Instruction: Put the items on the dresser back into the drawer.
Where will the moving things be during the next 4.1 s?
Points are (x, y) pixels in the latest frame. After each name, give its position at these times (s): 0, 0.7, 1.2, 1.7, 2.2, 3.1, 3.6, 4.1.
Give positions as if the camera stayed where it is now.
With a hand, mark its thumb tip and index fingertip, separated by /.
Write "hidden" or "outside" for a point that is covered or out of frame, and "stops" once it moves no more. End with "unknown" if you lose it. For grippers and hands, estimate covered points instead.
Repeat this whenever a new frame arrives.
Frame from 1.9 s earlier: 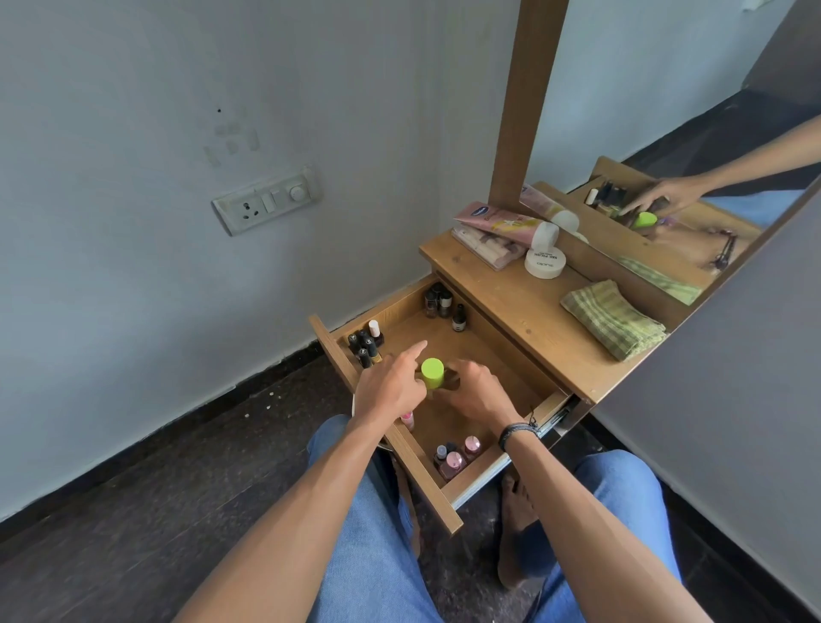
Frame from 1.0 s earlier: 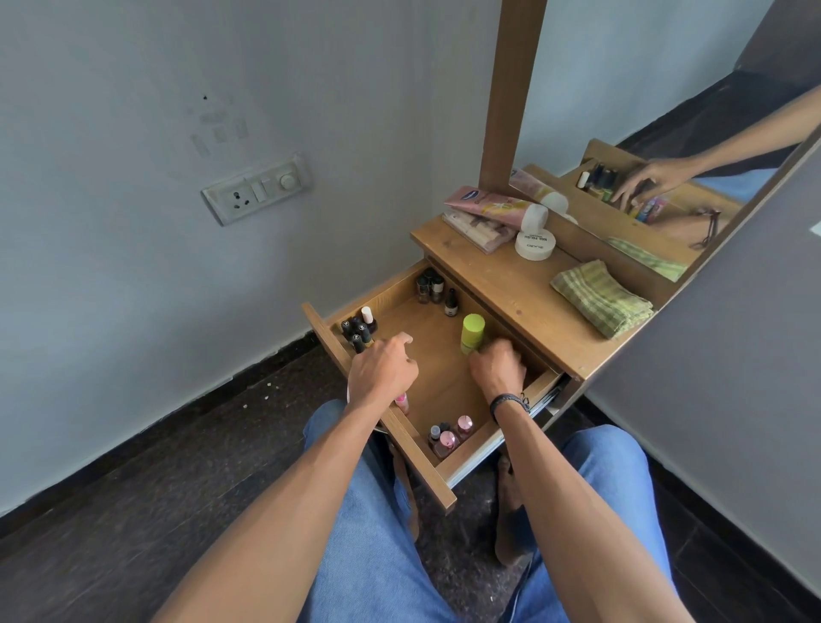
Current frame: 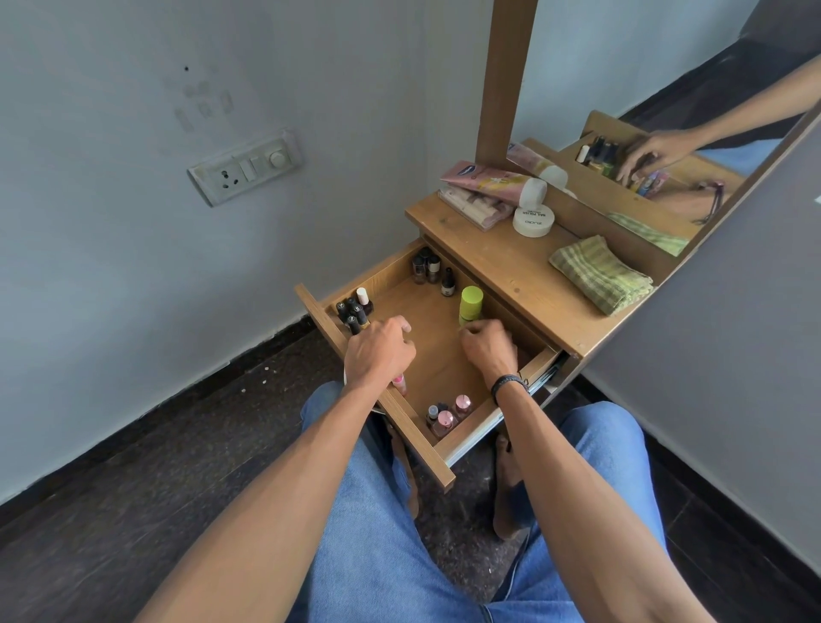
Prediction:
lime green bottle: (471, 306) (458, 291) stops
pink lotion tube: (495, 182) (495, 182) (495, 182) (495, 182) (489, 179) (434, 319) (428, 341) (425, 345)
left hand: (403, 338)/(405, 324) (403, 339)/(405, 325) (401, 337)/(404, 324) (403, 336)/(405, 323) (401, 336)/(403, 317) (373, 319)/(374, 284) (393, 328)/(394, 308) (410, 341)/(406, 315)
right hand: (463, 330)/(460, 330) (451, 335)/(461, 312) (451, 319)/(443, 315) (530, 252)/(538, 233) (512, 204)/(518, 175) (462, 349)/(461, 318) (441, 381)/(443, 339) (428, 384)/(431, 344)

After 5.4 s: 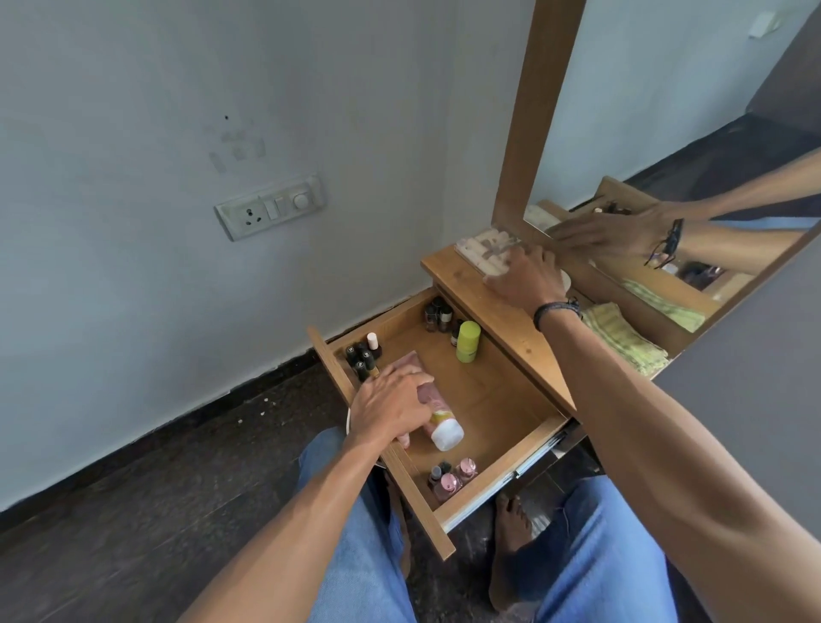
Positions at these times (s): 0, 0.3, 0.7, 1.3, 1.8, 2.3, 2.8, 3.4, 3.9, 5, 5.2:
flat clear cosmetics box: (491, 252) (490, 254) (486, 254) (485, 254) (487, 395) (487, 410) (483, 412) (484, 412) (512, 417) stops
round white jar: (564, 280) (564, 280) (564, 280) (564, 280) (564, 280) (564, 280) (564, 280) (564, 280) (564, 280) (444, 360) (452, 376)
left hand: (431, 399)/(432, 370) (429, 401)/(433, 373) (428, 400)/(428, 372) (422, 393)/(424, 368) (422, 400)/(429, 368) (416, 412)/(429, 379) (416, 409)/(425, 380) (416, 406)/(425, 377) (426, 415)/(432, 379) (428, 406)/(426, 381) (416, 404)/(422, 376)
right hand: (491, 279)/(510, 259) (483, 281)/(506, 260) (485, 284)/(499, 267) (472, 283)/(511, 255) (478, 433)/(509, 388) (480, 460)/(503, 404) (481, 434)/(497, 401) (504, 431)/(499, 414) (505, 376)/(500, 379) (433, 375)/(447, 349) (441, 389)/(458, 368)

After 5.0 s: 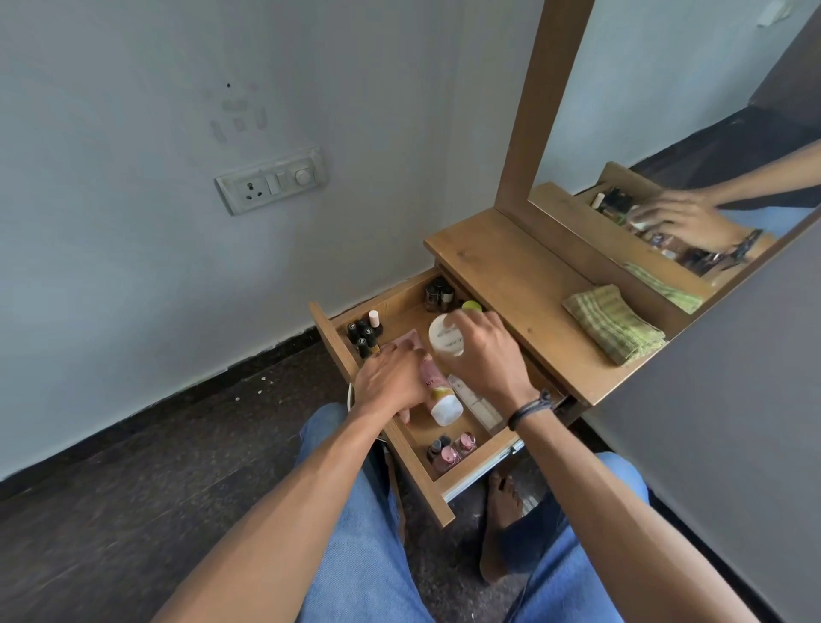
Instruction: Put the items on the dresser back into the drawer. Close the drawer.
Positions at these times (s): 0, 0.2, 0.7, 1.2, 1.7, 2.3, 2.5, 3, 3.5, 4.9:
round white jar: (448, 335) (454, 352) (450, 353) (447, 347) (440, 337) (437, 329) (437, 329) (437, 329) (437, 329) hidden
wooden drawer: (436, 384) (436, 384) (436, 384) (436, 384) (436, 384) (436, 384) (436, 384) (436, 384) (436, 384) (488, 345)
left hand: (429, 382)/(427, 358) (417, 380)/(423, 353) (415, 377)/(421, 351) (415, 378)/(421, 351) (416, 377)/(423, 354) (416, 374)/(422, 355) (415, 365)/(419, 349) (392, 350)/(405, 329) (360, 411)/(349, 379) (468, 381)/(466, 335)
right hand: (435, 351)/(449, 326) (442, 365)/(459, 346) (451, 368)/(459, 352) (463, 367)/(459, 359) (455, 363)/(458, 372) (450, 362)/(450, 367) (461, 356)/(454, 355) (495, 416)/(488, 408) (499, 421)/(495, 412) (526, 409)/(567, 364)

